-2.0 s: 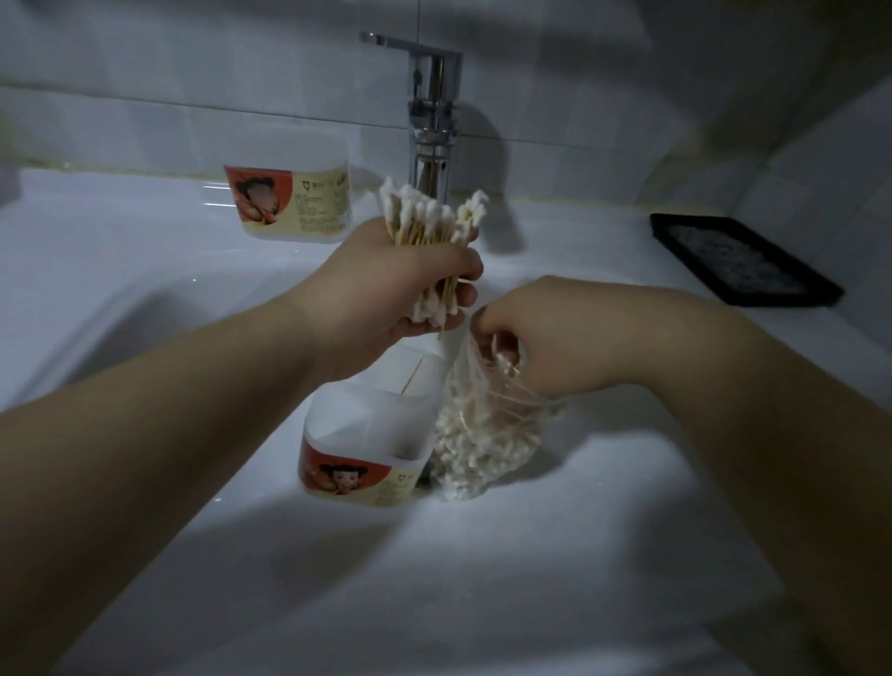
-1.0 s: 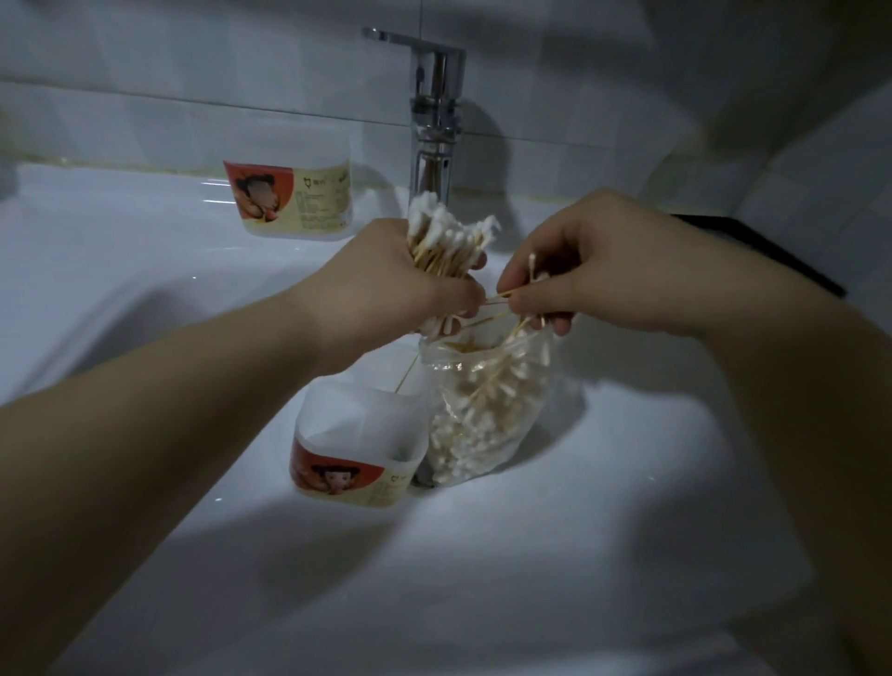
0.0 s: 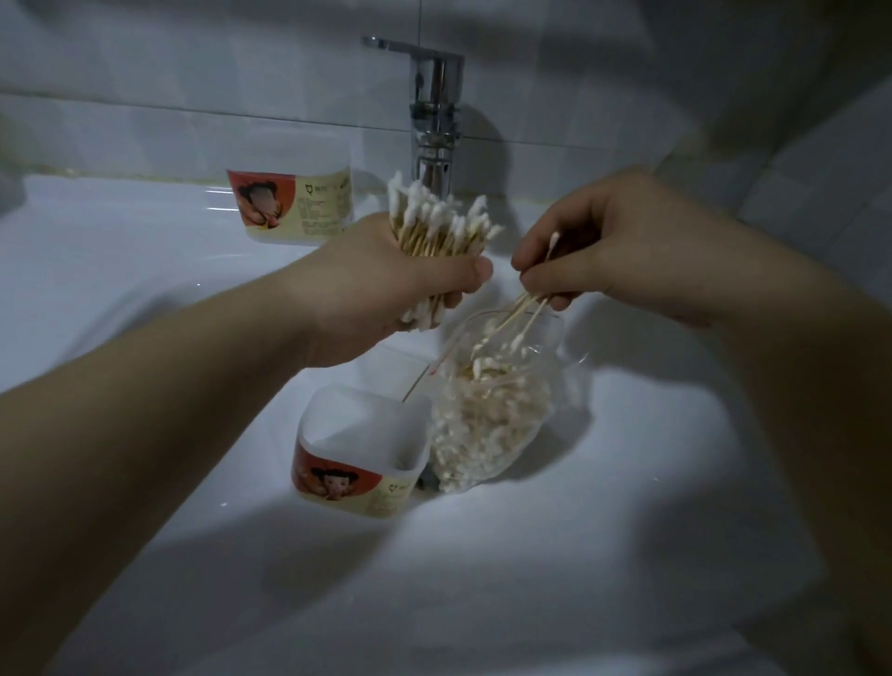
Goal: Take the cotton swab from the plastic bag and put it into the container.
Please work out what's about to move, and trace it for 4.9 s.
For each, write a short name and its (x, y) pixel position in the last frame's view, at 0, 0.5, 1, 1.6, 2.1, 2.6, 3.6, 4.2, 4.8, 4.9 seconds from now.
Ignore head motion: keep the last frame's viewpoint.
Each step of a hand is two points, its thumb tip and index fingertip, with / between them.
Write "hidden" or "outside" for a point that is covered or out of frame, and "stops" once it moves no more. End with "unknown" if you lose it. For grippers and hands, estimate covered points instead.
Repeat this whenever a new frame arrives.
large bundle of cotton swabs: (436, 247) (446, 245) (450, 255) (437, 246) (437, 246) (436, 253) (436, 257) (437, 254) (414, 241) (423, 244)
left hand: (487, 277)/(478, 265) (489, 257)/(496, 241) (485, 288)/(489, 276) (484, 249)/(489, 241) (481, 267)/(479, 261) (478, 272)/(493, 263) (489, 254)/(507, 251) (493, 247)/(514, 244) (483, 236)/(471, 239) (489, 240)/(480, 246)
right hand: (522, 284)/(517, 264) (522, 263)/(517, 233) (518, 260)/(513, 223) (521, 240)/(528, 217) (537, 195)/(538, 158) (486, 231)/(454, 236) (431, 321)/(428, 219) (452, 330)/(452, 198) (459, 391)/(463, 376) (466, 382)/(468, 374)

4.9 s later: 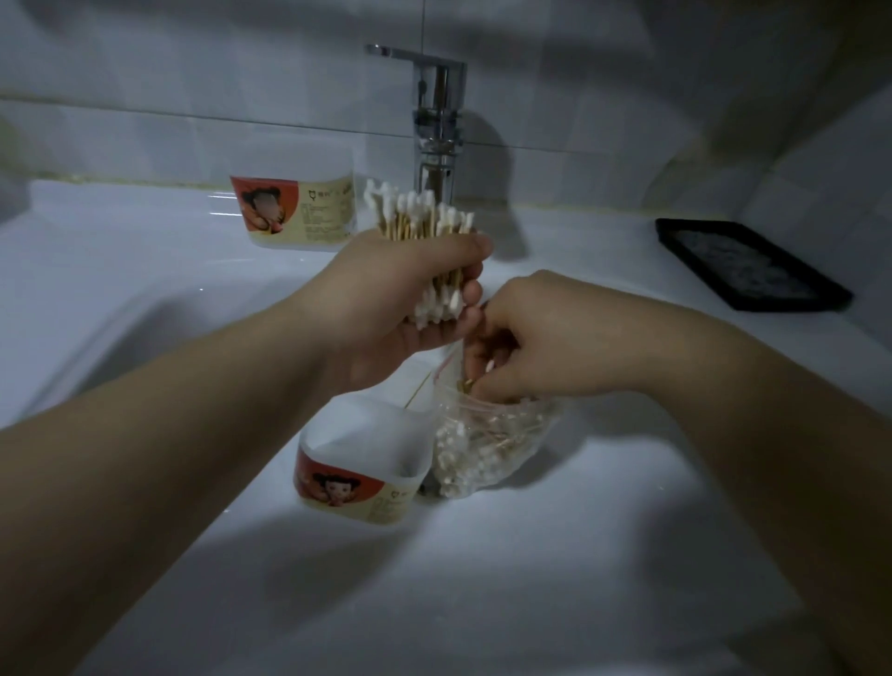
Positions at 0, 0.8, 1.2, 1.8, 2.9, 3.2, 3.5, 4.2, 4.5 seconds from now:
large bundle of cotton swabs: (426, 251) (451, 270) (431, 254) (431, 242) (440, 266) (435, 262) (436, 263) (412, 246) (421, 251)
left hand: (493, 247)/(484, 253) (505, 291)/(510, 269) (476, 270)/(467, 259) (485, 258)/(475, 248) (484, 290)/(491, 270) (481, 278)/(498, 258) (487, 275)/(514, 254) (464, 252)/(461, 246) (470, 262)/(468, 257)
right hand: (469, 389)/(471, 381) (499, 263)/(492, 234) (485, 356)/(484, 354) (461, 363)/(476, 359) (488, 277)/(452, 244) (448, 362)/(428, 234) (451, 336)/(443, 222) (494, 306)/(493, 305) (475, 417)/(449, 377)

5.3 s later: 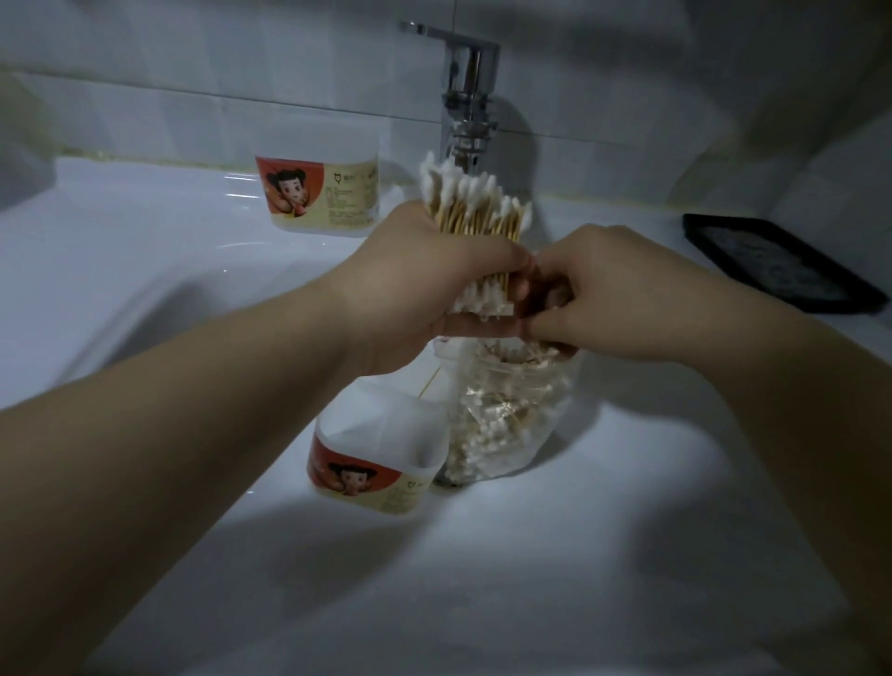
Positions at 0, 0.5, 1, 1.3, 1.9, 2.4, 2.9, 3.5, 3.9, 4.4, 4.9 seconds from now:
large bundle of cotton swabs: (477, 233) (456, 242) (474, 255) (480, 262) (460, 252) (449, 247) (436, 233) (460, 238) (455, 237) (457, 243) (464, 248)
left hand: (524, 266)/(519, 251) (500, 272)/(491, 244) (533, 277)/(527, 252) (523, 298)/(528, 276) (513, 236)/(513, 251) (495, 257)/(492, 251) (478, 238)/(467, 229) (522, 253)/(524, 236) (497, 240)/(506, 235) (514, 253)/(530, 229) (519, 263)/(547, 230)
right hand: (522, 323)/(526, 324) (548, 277)/(544, 268) (527, 246)/(534, 233) (531, 229)/(535, 219) (507, 284)/(512, 242) (489, 345)/(512, 341) (521, 271)/(524, 280) (491, 293)/(500, 185) (478, 340)/(484, 168) (479, 300)/(471, 200) (474, 322)/(462, 190)

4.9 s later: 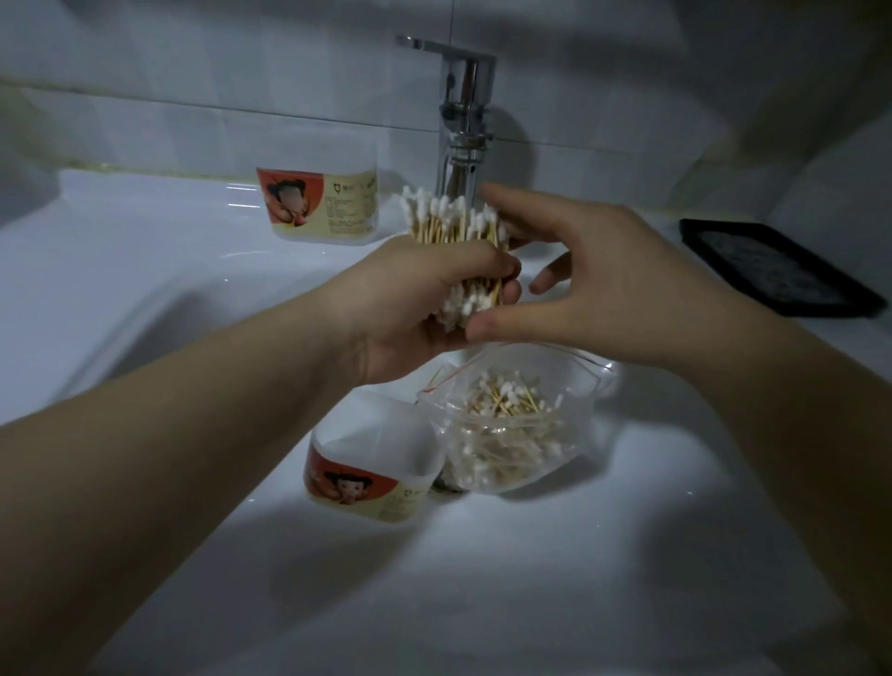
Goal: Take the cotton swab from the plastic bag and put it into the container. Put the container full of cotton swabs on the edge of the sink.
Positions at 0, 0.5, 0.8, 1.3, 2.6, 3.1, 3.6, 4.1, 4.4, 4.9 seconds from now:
large bundle of cotton swabs: (461, 256) (462, 260) (462, 264) (466, 262) (491, 304) (503, 307) (494, 287) (460, 322) (458, 356) (424, 398)
translucent container with red and yellow label: (374, 457) (374, 457) (374, 457) (374, 457) (374, 457) (374, 457) (374, 457) (374, 457) (374, 457) (373, 435)
left hand: (516, 271)/(543, 238) (524, 273)/(537, 260) (519, 275)/(529, 252) (520, 283)/(529, 262) (498, 365)/(449, 160) (520, 363)/(458, 153) (433, 180)/(495, 242) (410, 208)/(494, 265) (420, 257)/(443, 275) (353, 337)/(345, 350)
right hand: (471, 331)/(459, 200) (476, 300)/(477, 210) (467, 333)/(461, 208) (482, 293)/(478, 212) (473, 218)/(456, 276) (474, 220)/(465, 268) (513, 211)/(492, 245) (463, 242)/(435, 272) (449, 282)/(459, 319) (396, 341)/(423, 362)

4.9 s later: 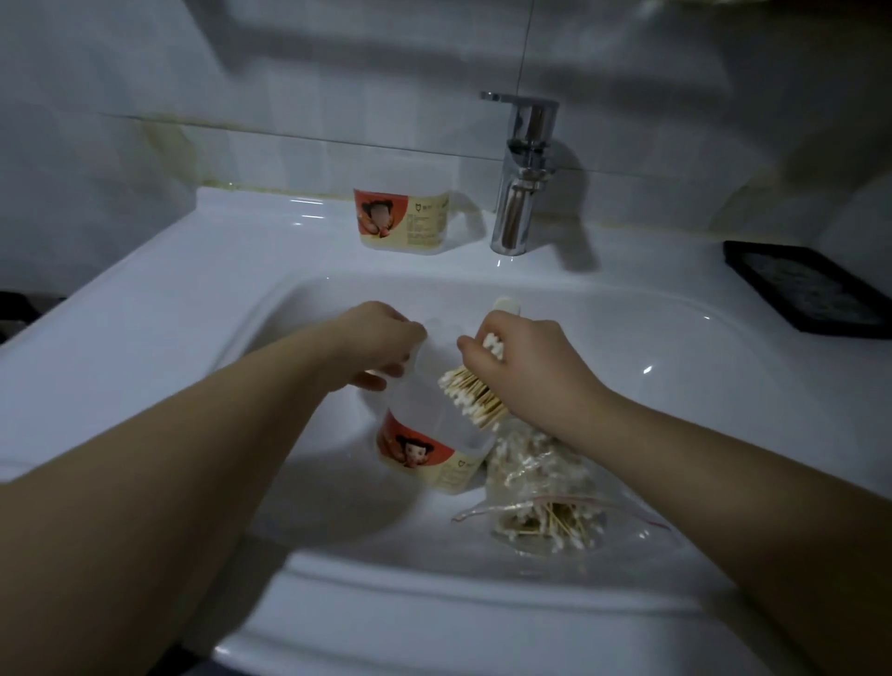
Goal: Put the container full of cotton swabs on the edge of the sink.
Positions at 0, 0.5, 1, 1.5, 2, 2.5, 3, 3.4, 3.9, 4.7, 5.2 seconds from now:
large bundle of cotton swabs: (479, 386) (473, 401) (475, 415) (473, 426) stops
left hand: (423, 331)/(414, 342) (428, 365)/(433, 351) (424, 370)/(430, 338) (430, 369)/(437, 337) (429, 361)/(437, 336) (432, 356)/(440, 337) stops
right hand: (462, 335)/(482, 354) (451, 351)/(472, 367) (447, 389)/(463, 385) (434, 401)/(457, 403) (475, 431)/(466, 420) (495, 407)/(470, 420) (508, 381)/(472, 367) (493, 375)/(486, 375) (487, 349)/(486, 351) (516, 390)/(491, 393) (508, 394)/(488, 404)

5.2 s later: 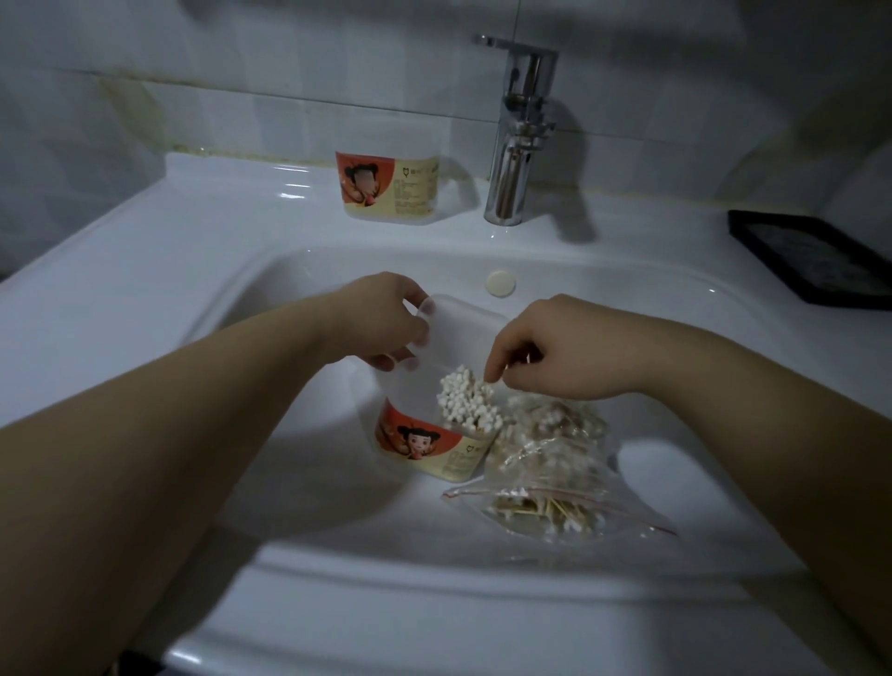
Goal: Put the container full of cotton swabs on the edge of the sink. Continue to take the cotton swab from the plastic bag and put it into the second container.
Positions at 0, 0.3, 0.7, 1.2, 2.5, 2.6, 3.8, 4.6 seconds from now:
clear plastic bag of cotton swabs: (548, 471) (548, 471) (566, 444) (561, 362) (558, 381) (559, 383) (561, 379) (553, 390)
translucent container with red and yellow label: (438, 390) (440, 393) (451, 414) stops
small bunch of cotton swabs: hidden hidden hidden hidden (572, 295) (572, 315) (548, 245) (506, 228)
left hand: (426, 327)/(432, 308) (424, 328)/(426, 312) (428, 294)/(425, 281) (529, 288)/(519, 279) (521, 279)/(536, 281) (523, 284)/(538, 285) (537, 254)/(560, 277) (511, 237)/(529, 257)
right hand: (503, 371)/(483, 382) (557, 477)/(546, 441) (558, 380)/(573, 381) (569, 289)/(564, 285) (563, 259)/(566, 256) (558, 280)/(562, 276) (573, 220)/(573, 214) (531, 345)/(519, 324)

